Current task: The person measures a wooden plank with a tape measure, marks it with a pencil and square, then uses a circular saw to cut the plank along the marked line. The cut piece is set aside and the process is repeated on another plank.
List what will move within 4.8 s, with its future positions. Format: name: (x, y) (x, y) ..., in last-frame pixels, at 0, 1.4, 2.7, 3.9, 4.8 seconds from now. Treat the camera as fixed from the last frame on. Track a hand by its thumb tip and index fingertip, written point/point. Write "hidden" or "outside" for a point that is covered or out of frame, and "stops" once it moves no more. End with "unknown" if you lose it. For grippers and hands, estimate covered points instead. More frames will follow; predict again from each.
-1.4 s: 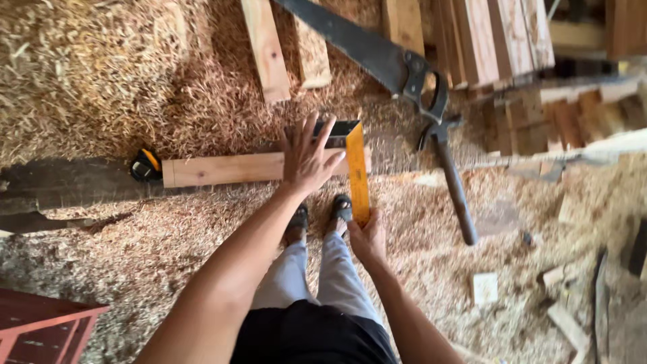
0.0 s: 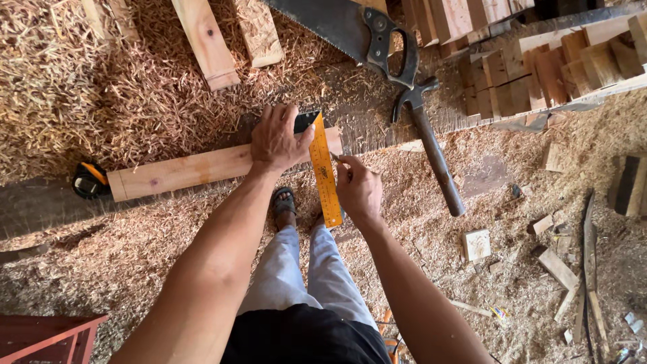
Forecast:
marked wooden plank: (226, 164) (231, 157) (253, 172) (253, 176) (247, 166)
yellow and black try square: (322, 164) (352, 119) (367, 118) stops
yellow pencil: (346, 164) (359, 147) (369, 150) (388, 145) (381, 170)
left hand: (312, 128)/(294, 109) (305, 167)/(289, 118) (305, 170)/(302, 137) (305, 176)/(304, 146) (295, 166)/(301, 132)
right hand: (343, 165)/(343, 164) (362, 151)/(356, 153) (363, 137)/(364, 138) (378, 133)/(378, 135) (374, 152)/(375, 154)

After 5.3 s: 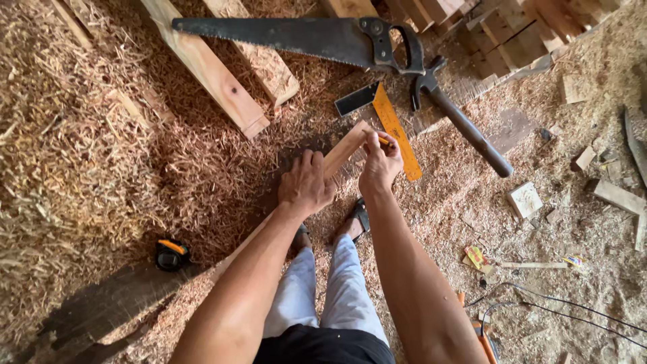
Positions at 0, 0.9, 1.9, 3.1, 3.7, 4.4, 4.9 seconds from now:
marked wooden plank: (291, 202) (297, 202) (298, 204) (337, 170) (300, 199) (305, 203) (310, 204)
left hand: (329, 182)/(317, 167) (334, 187)/(322, 171) (334, 184)/(324, 169) (325, 179)/(325, 146) (306, 212)/(293, 180) (332, 189)/(321, 173) (334, 190)/(324, 175)
right hand: (374, 130)/(377, 132) (374, 134)/(377, 135) (382, 128)/(384, 129) (336, 126)/(347, 125) (377, 136)/(379, 137) (368, 131)/(372, 130) (375, 128)/(377, 131)

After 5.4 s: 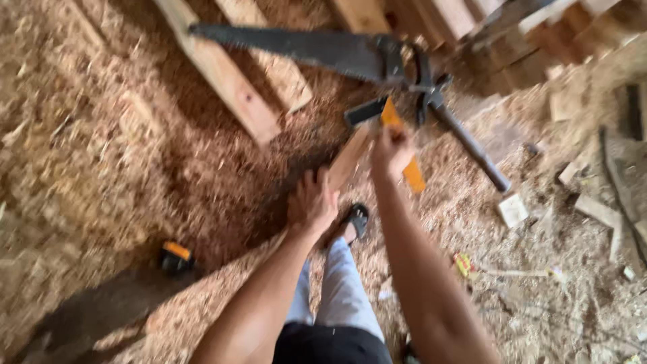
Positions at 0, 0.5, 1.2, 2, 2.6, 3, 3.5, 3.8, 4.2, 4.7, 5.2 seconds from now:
marked wooden plank: (306, 212) (294, 194) (297, 208) (305, 211) (305, 210) (303, 210) (294, 196) (273, 190) (258, 191) (274, 187) (284, 185)
yellow pencil: (396, 135) (409, 160) (377, 141) (381, 138) (385, 135) (389, 124) (423, 159) hidden hidden hidden hidden
left hand: (336, 198)/(323, 172) (322, 193)/(318, 141) (329, 193)/(315, 175) (335, 195)/(321, 182) (337, 193)/(323, 178) (336, 188)/(322, 173) (324, 181)/(321, 152) (305, 176)/(310, 143) (293, 179)/(283, 146) (310, 174)/(306, 146) (325, 184)/(303, 149)
right hand: (385, 127)/(385, 129) (400, 146)/(403, 150) (368, 130)/(372, 130) (367, 134)/(370, 135) (370, 134)/(372, 137) (376, 117)/(380, 119) (441, 142)/(428, 146) (386, 157)/(406, 152) (381, 162)/(388, 150) (348, 124)/(342, 117) (329, 119)/(331, 116)

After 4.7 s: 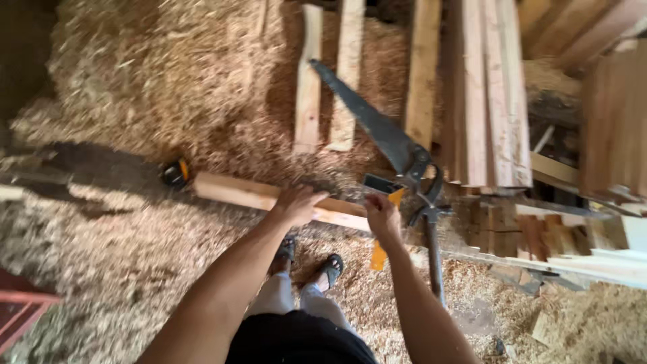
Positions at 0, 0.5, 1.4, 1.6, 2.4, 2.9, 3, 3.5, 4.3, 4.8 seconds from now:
marked wooden plank: (283, 202) (290, 207) (266, 215) (266, 215) (266, 215) (266, 215) (266, 215) (266, 215) (266, 215) (298, 210)
hand saw: (382, 133) (382, 133) (417, 111) (440, 129) (431, 129) stops
wavy plank with a dark knot: (308, 86) (308, 86) (308, 86) (308, 86) (309, 78) (261, 34) outside outside (173, 9) (173, 9)
thick pale plank with a gray patch: (348, 69) (348, 69) (348, 69) (348, 69) (343, 44) outside outside outside (215, 8) (215, 8)
left hand: (314, 214)/(327, 194) (318, 231)/(324, 194) (362, 166)/(355, 148) (370, 153)/(363, 135) (321, 135)/(304, 142) (282, 103)/(274, 99) (254, 68)/(244, 61) (197, 39)/(170, 6) (349, 209)/(348, 198) (209, 179)/(207, 176)
right hand: (367, 202)/(367, 195) (357, 189)/(360, 189) (398, 156)/(429, 136) (408, 151)/(446, 149) (342, 131)/(345, 132) (320, 91)/(340, 92) (290, 71)/(314, 74) (249, 88)/(269, 76) (354, 177)/(346, 175) (317, 222)/(320, 197)

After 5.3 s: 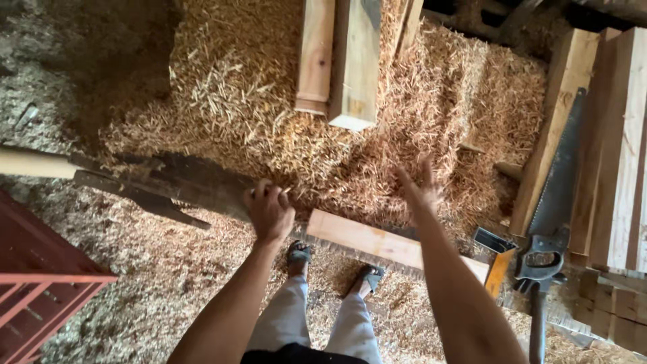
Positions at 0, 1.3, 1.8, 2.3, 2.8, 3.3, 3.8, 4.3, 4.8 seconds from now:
marked wooden plank: (396, 249) (399, 236) (417, 260) (301, 233) (395, 237) (389, 246) (403, 251) stops
yellow pencil: (284, 191) (345, 183) (333, 203) (320, 190) (307, 176) (287, 171) hidden hidden hidden
black and yellow tape measure: (263, 193) (332, 184) (322, 205) (306, 191) (290, 176) (300, 180) (311, 185) stops
left hand: (281, 195)/(281, 196) (330, 182)/(327, 182) (339, 211)/(335, 207) (210, 163)/(192, 158) (302, 175)/(298, 178) (282, 168)/(277, 165) (284, 184)/(278, 174) (409, 257)/(412, 255) outside
right hand: (398, 171)/(426, 164) (380, 245)/(393, 214) (398, 251)/(424, 221) (277, 222)/(271, 200) (382, 246)/(378, 210) (373, 252)/(382, 220) (388, 253)/(405, 238) (451, 335)/(462, 328) outside

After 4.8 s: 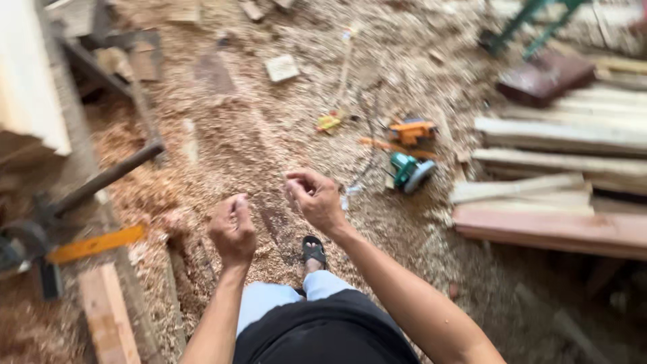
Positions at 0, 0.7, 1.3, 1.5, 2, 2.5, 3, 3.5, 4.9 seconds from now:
marked wooden plank: (113, 329) (113, 329) (113, 329) (113, 329) (113, 329) (113, 329) (113, 329) (128, 353) outside
green circular saw: (410, 172) (410, 172) (412, 171) (411, 175) (414, 177) (395, 135) (265, 152) (98, 295) (98, 349)
left hand: (239, 201)/(245, 197) (379, 153)/(379, 140) (394, 156)/(389, 146) (393, 152)/(389, 143) (382, 135)/(383, 134) (330, 116)/(330, 110) (175, 244)/(168, 229) (148, 342)/outside outside
right hand: (291, 184)/(287, 179) (413, 168)/(409, 165) (404, 173)/(402, 180) (405, 166)/(402, 175) (419, 168)/(417, 177) (393, 131)/(394, 133) (291, 153)/(272, 141) (121, 279)/(109, 279) (121, 281)/(131, 272)

